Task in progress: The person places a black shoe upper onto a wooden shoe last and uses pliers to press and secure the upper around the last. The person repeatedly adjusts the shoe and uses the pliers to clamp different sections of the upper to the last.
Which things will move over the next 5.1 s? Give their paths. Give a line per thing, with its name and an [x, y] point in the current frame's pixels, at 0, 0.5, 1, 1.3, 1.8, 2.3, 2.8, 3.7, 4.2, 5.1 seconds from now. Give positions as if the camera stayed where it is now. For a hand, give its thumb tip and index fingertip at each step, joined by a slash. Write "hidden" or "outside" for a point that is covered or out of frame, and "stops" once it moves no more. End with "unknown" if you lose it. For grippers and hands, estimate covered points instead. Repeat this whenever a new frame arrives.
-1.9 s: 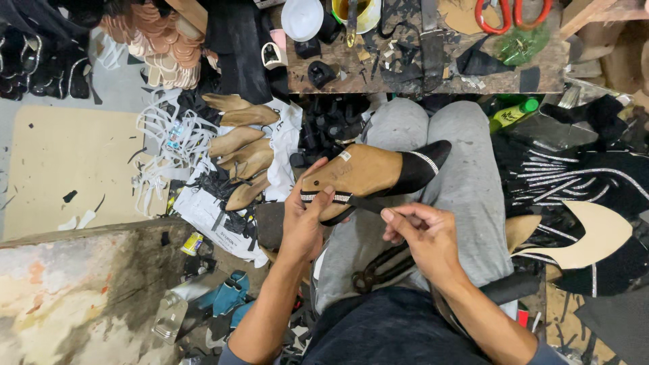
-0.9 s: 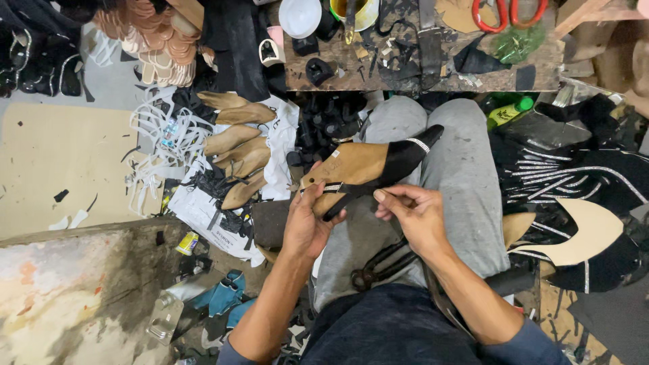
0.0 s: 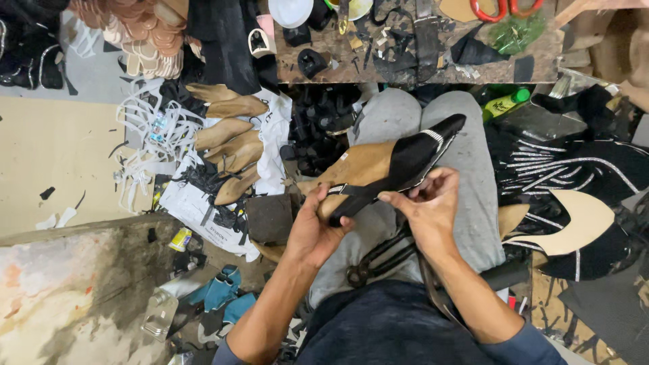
black pointed shoe with rhinestone strap: [401, 170] [444, 150] [452, 137] [446, 138] [443, 132] [436, 128] [447, 126] [453, 173] [402, 197] [335, 109]
wooden shoe last: [357, 167] [399, 143] [415, 130] [418, 131] [414, 122] [420, 119] [418, 133] [415, 158] [403, 177] [394, 157]
cobbler's hammer with black handle: [487, 280] [487, 280] [487, 280] [487, 280] [529, 244] [492, 185] [471, 176] [464, 306] [498, 358] [498, 358]
left hand: [322, 187]/[331, 185] [354, 162]/[352, 134] [416, 151]/[414, 123] [421, 148]/[414, 123] [420, 139]/[418, 116] [382, 116]/[398, 119] [379, 110]/[395, 116] [392, 196]/[396, 155] [394, 222]/[388, 172] [314, 106]/[318, 89]
right hand: [382, 192]/[426, 169] [424, 176]/[480, 127] [429, 156]/[473, 128] [485, 229]/[484, 204] [485, 248]/[495, 225] [465, 192]/[476, 180] [444, 191]/[456, 181] [490, 279]/[489, 269] [468, 220]/[480, 193] [382, 255]/[378, 229]

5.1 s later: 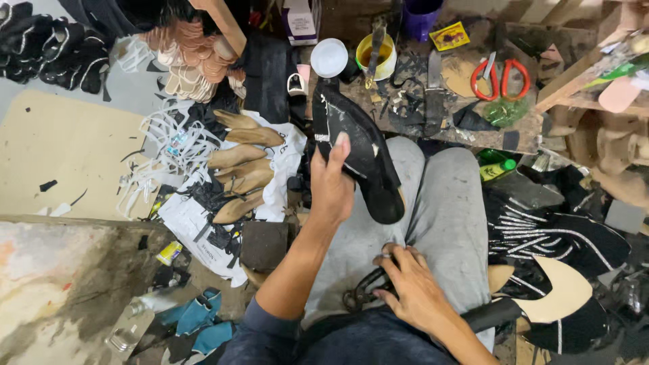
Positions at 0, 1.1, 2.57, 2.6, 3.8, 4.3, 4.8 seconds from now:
black pointed shoe with rhinestone strap: [357, 147] [368, 173] [354, 159] [351, 161] [369, 147] [389, 138] [376, 144]
wooden shoe last: [401, 195] [401, 210] [409, 201] [407, 201] [424, 197] hidden hidden
black metal pincer pliers: [369, 287] [369, 287] [369, 287] [369, 287] [369, 287] [369, 287] [437, 246]
left hand: [341, 141]/[345, 130] [340, 175]/[367, 148] [309, 167]/[378, 136] [308, 168]/[375, 136] [319, 152]/[390, 123] [385, 121]/[382, 109] [389, 149]/[358, 124]
right hand: [378, 286]/[376, 261] [417, 245]/[405, 230] [410, 249]/[446, 206] [410, 249]/[444, 204] [413, 252]/[469, 183] [410, 237]/[408, 223] [428, 260]/[421, 249]

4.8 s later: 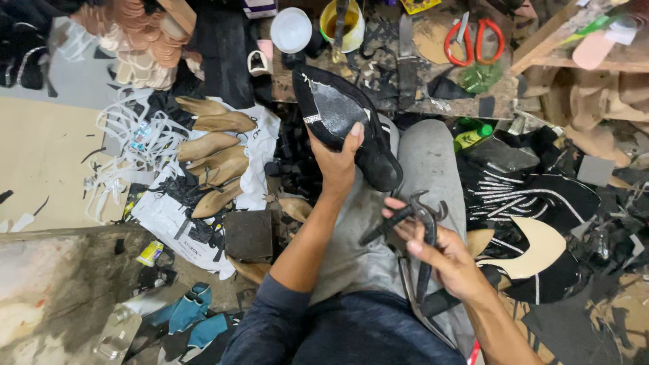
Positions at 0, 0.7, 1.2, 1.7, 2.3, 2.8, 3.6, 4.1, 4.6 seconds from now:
black pointed shoe with rhinestone strap: [347, 122] [382, 147] [331, 122] [322, 148] [338, 128] [303, 103] [406, 99] [385, 106] [387, 110]
wooden shoe last: hidden hidden hidden [376, 164] [386, 170] [371, 249] [384, 254] stops
black metal pincer pliers: [416, 225] [416, 228] [449, 201] [426, 63] [438, 64] stops
left hand: [360, 126]/[326, 101] [395, 170]/[360, 127] [333, 116]/[313, 101] [305, 146]/[305, 135] [303, 135]/[327, 111] [239, 94]/[308, 62] [347, 141]/[419, 129] [355, 155]/[397, 138] [367, 145]/[398, 136]
right hand: [408, 239]/[401, 227] [415, 207]/[400, 216] [438, 199]/[432, 199] [416, 75]/[420, 60] [363, 217]/[396, 154] [402, 243]/[417, 191] [402, 207]/[391, 197] [406, 201]/[391, 202] [405, 209]/[420, 196]

